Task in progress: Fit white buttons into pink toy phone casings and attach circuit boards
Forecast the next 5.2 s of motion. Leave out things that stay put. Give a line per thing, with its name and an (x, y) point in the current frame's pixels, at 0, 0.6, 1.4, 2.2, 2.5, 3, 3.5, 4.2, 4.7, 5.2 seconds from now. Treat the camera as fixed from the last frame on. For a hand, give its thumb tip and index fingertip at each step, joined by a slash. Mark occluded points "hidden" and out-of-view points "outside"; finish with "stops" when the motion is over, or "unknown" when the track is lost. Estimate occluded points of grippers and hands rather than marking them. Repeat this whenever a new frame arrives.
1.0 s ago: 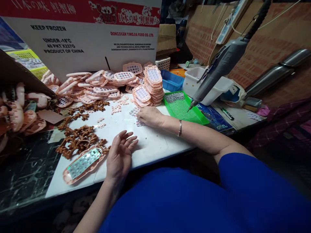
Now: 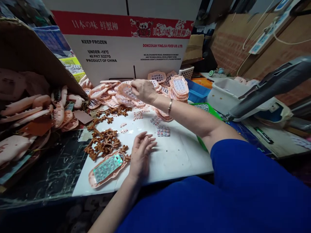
pink phone front casing: (128, 91) (136, 145) (135, 145) (150, 149) (151, 152) (145, 153) (141, 151) (141, 148) (142, 146) (161, 103)
white button keypad: (163, 131) (163, 131) (162, 132) (160, 145) (153, 155) (147, 154) (142, 151) (143, 148) (143, 146) (162, 102)
small pink button strip: hidden hidden hidden hidden hidden hidden (136, 117) (151, 159) (153, 157) hidden
left hand: (148, 136)/(146, 134) (133, 140)/(136, 135) (115, 138)/(137, 133) (134, 141)/(153, 134) (136, 142)/(154, 136) (131, 144)/(149, 136) (122, 145)/(146, 135) (122, 144)/(142, 130) (124, 142)/(145, 131) (129, 136)/(147, 134)
right hand: (133, 88)/(132, 91) (141, 110)/(139, 112) (163, 139)/(163, 134) (159, 142)/(163, 137) (158, 158)/(158, 159) (157, 169)/(151, 163) (139, 116)/(138, 118) (151, 158)/(149, 156) (156, 164)/(152, 160) (166, 106)/(164, 111)

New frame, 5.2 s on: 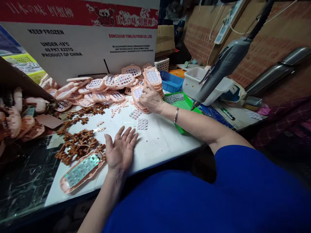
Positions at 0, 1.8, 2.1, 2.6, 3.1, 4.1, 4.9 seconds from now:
pink phone front casing: (139, 96) (129, 104) stops
pink phone front casing: hidden hidden (96, 96) (116, 139) (126, 139) (123, 146) (122, 147)
white button keypad: (138, 95) (129, 104) stops
white button keypad: (142, 124) (132, 140) (133, 139) (136, 126) (130, 143) (123, 145) (121, 147)
left hand: (104, 132)/(124, 127) (109, 103)/(107, 98) (100, 98)/(97, 95) (105, 137)/(104, 138) (110, 138)/(131, 129) (101, 138)/(124, 131) (97, 143)/(120, 130)
right hand: (142, 98)/(142, 103) (134, 143)/(137, 143) (136, 141)/(137, 143) (148, 129)/(139, 129) (141, 149)/(135, 147) (125, 122)/(124, 123) (112, 118)/(110, 120)

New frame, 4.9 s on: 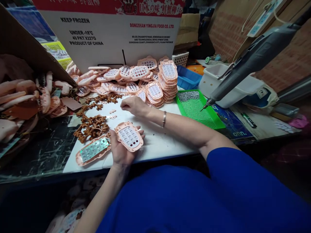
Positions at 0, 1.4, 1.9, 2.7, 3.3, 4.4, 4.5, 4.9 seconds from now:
pink phone front casing: (129, 137) (129, 132) (129, 130) (96, 156) (43, 176) (136, 143) stops
pink antlered back casing with circuit board: (94, 150) (94, 150) (94, 150) (115, 145) (91, 152) (138, 138) stops
white button keypad: (129, 136) (129, 132) (129, 130) (96, 155) (44, 176) hidden hidden hidden
small pink button strip: (121, 107) (137, 141) (134, 139) (109, 162) (63, 180) hidden hidden hidden
left hand: (108, 129)/(130, 121) (109, 124)/(128, 119) (110, 126)/(131, 118) (55, 158)/(88, 136) outside/(18, 167) (112, 125)/(132, 125) (113, 126)/(132, 125) (107, 131)/(130, 119)
right hand: (123, 108)/(122, 109) (140, 144)/(136, 144) (138, 145)/(129, 144) (117, 155)/(112, 145) (96, 153)/(94, 152) (138, 159)/(137, 128) (136, 157)/(137, 127) (135, 153)/(136, 124)

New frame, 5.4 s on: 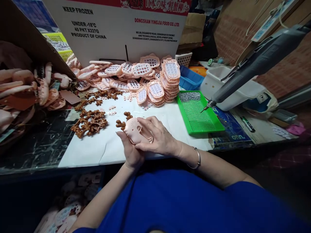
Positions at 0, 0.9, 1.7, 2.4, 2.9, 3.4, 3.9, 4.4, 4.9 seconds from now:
pink phone front casing: (136, 136) (140, 139) (141, 134) (139, 132) (138, 132) (139, 132) (140, 134) (145, 137) (153, 135)
pink antlered back casing with circuit board: (138, 132) (140, 136) (141, 130) (140, 129) (139, 128) (140, 128) (141, 130) (145, 135) (151, 136)
left hand: (114, 129)/(136, 118) (143, 141)/(137, 128) (123, 127)/(139, 118) (120, 121)/(137, 112) (119, 124)/(138, 113) unknown
right hand: (135, 148)/(135, 119) (148, 137)/(143, 124) (138, 147)/(138, 119) (134, 143)/(139, 119) (135, 142)/(139, 121) (136, 148)/(137, 116) (140, 148)/(139, 119) (149, 133)/(144, 124) (157, 134)/(153, 128)

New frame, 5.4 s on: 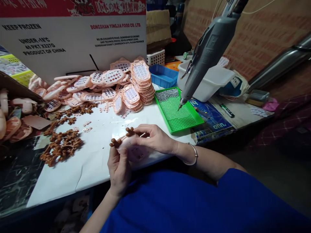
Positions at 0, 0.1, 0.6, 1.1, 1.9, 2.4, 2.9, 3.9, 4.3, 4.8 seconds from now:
pink phone front casing: (130, 146) (133, 145) (138, 146) (128, 144) (161, 145) (165, 143) stops
pink antlered back casing with circuit board: (131, 148) (134, 146) (139, 147) (128, 139) (161, 142) (165, 140) stops
grey electric screwdriver: (207, 57) (207, 57) (207, 57) (207, 57) (205, 52) (205, 72) (204, 76) (208, 70) (210, 66) (208, 76)
left hand: (123, 147)/(125, 138) (123, 146)/(126, 137) (132, 148)/(134, 137) (117, 137)/(121, 129) (168, 133)/(161, 130) (171, 132)/(163, 128) (170, 131)/(162, 127) (169, 132)/(162, 128) stops
right hand: (129, 141)/(128, 138) (131, 141)/(131, 138) (139, 144)/(137, 136) (144, 144)/(140, 132) (199, 84)/(192, 68) (183, 90)/(185, 86) (180, 91)/(182, 88) unknown

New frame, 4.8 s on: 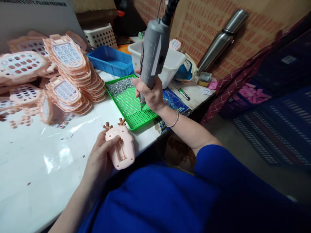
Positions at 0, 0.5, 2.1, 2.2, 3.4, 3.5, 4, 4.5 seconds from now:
pink phone front casing: (121, 150) (120, 150) (119, 155) (120, 154) (105, 139) (104, 140) (103, 141) (110, 137)
pink antlered back casing with circuit board: (121, 146) (120, 147) (119, 152) (120, 151) (105, 135) (104, 136) (102, 137) (110, 134)
grey electric screwdriver: (153, 57) (150, 56) (78, 76) (84, 73) (158, 38) (152, 42) (117, 77) (156, 43)
left hand: (123, 136)/(115, 130) (123, 140)/(117, 131) (119, 141)/(115, 133) (121, 141)/(117, 132) (113, 138)/(108, 129) (111, 137)/(106, 128) (112, 137)/(105, 128) (111, 136)/(109, 123)
right hand: (131, 73)/(134, 72) (128, 72)/(133, 70) (46, 137)/(76, 119) unknown

